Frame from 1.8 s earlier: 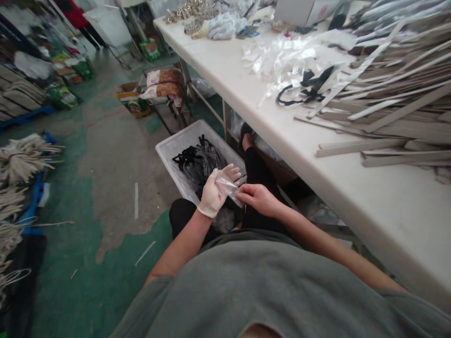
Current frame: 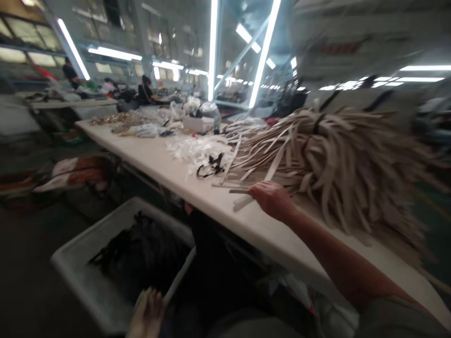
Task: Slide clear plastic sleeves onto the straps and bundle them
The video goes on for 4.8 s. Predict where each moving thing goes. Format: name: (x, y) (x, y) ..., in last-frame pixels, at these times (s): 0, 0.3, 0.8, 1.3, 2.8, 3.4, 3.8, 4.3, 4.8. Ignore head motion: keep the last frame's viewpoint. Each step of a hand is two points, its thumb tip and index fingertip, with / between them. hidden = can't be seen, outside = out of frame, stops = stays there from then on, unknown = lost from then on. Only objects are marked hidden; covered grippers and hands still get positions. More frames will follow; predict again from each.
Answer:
beige flat strap: (252, 192) (232, 255) (170, 297) (178, 283) hidden (165, 276) (167, 276) (178, 281) (183, 278)
clear plastic sleeve: hidden (149, 304) (139, 306) (132, 304) hidden (144, 279) (148, 282) (152, 284) (135, 302)
left hand: (151, 283)/(151, 278) (133, 276)/(135, 278) (147, 293)/(152, 288) (136, 288)/(140, 297) unknown
right hand: (249, 196)/(249, 202) (188, 307)/(199, 318) (155, 303)/(161, 305) (171, 284)/(176, 290) (161, 300)/(153, 274) (169, 281)/(163, 262) (180, 280)/(166, 267) (188, 279)/(177, 270) (197, 276)/(209, 276)

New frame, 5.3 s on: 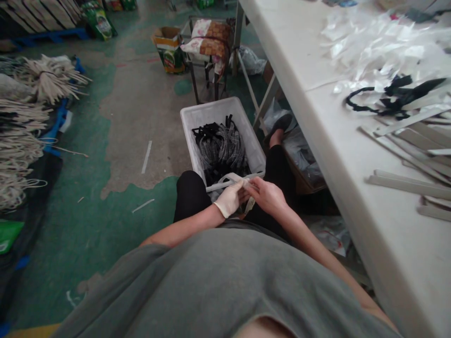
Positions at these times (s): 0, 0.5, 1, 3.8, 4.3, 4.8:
beige flat strap: (243, 183) (242, 186) (248, 209) outside stops
clear plastic sleeve: (225, 182) (230, 181) (248, 209) outside stops
clear plastic sleeve: hidden hidden hidden (331, 87) (347, 115) (307, 150)
left hand: (242, 180)/(249, 182) (244, 182)/(253, 183) (219, 162)/(225, 161) unknown
right hand: (247, 190)/(248, 185) (251, 187)/(243, 185) (292, 224)/(284, 232) (337, 88)/(324, 89) (317, 154)/(308, 155) (414, 84)/(403, 96)

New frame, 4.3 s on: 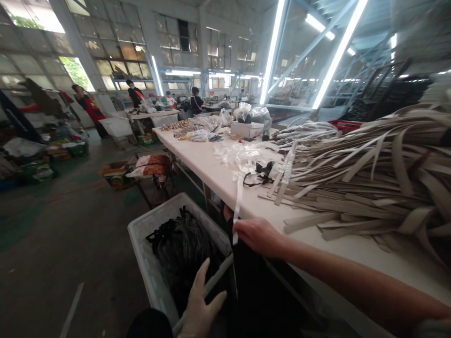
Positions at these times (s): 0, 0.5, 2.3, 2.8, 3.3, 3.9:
clear plastic sleeve: (238, 202) (226, 239) hidden outside outside outside
left hand: (222, 288)/(211, 265) (212, 316)/(218, 311) unknown
right hand: (240, 234)/(236, 236) (242, 192)/(246, 194) (325, 225)/(315, 217) (354, 267)/(341, 253) (353, 264)/(341, 257) (344, 258)/(337, 249)

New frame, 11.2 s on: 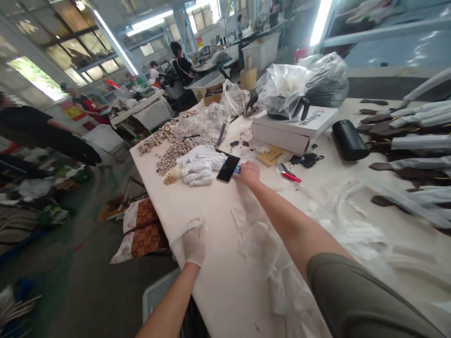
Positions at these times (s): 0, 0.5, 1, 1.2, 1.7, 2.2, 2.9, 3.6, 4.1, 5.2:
clear plastic sleeve: (189, 229) (189, 228) (183, 229) (188, 229) (190, 226) (189, 225) (191, 225) (190, 226) (191, 225) (170, 256)
pile of clear plastic sleeves: (324, 253) (324, 253) (324, 253) (324, 253) (300, 250) (267, 226) (272, 228) (271, 233) (260, 231) (271, 268)
left hand: (201, 226)/(202, 222) (201, 227)/(202, 223) (200, 227)/(201, 223) (200, 228)/(201, 226) (200, 228)/(202, 229) (200, 228)/(199, 225) (201, 229)/(199, 224) (201, 228)/(199, 227) (202, 226)/(196, 233) (170, 249)/(178, 246)

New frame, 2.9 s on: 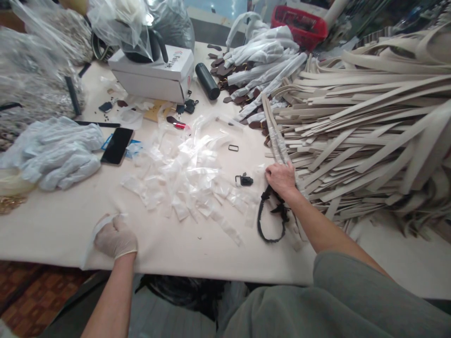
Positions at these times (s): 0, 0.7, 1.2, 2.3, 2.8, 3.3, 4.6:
clear plastic sleeve: (100, 225) (101, 227) (102, 225) (90, 272) outside outside outside
pile of clear plastic sleeves: (187, 174) (186, 177) (180, 182) (193, 199) stops
left hand: (118, 219)/(115, 218) (117, 218)/(118, 220) (117, 216)/(118, 228) (82, 268)/(93, 256) unknown
right hand: (268, 172)/(267, 174) (203, 177)/(198, 157) (184, 173)/(183, 159) (223, 260)/(214, 246) (230, 276)/(222, 255) (246, 291)/(233, 267) (240, 289)/(233, 264)

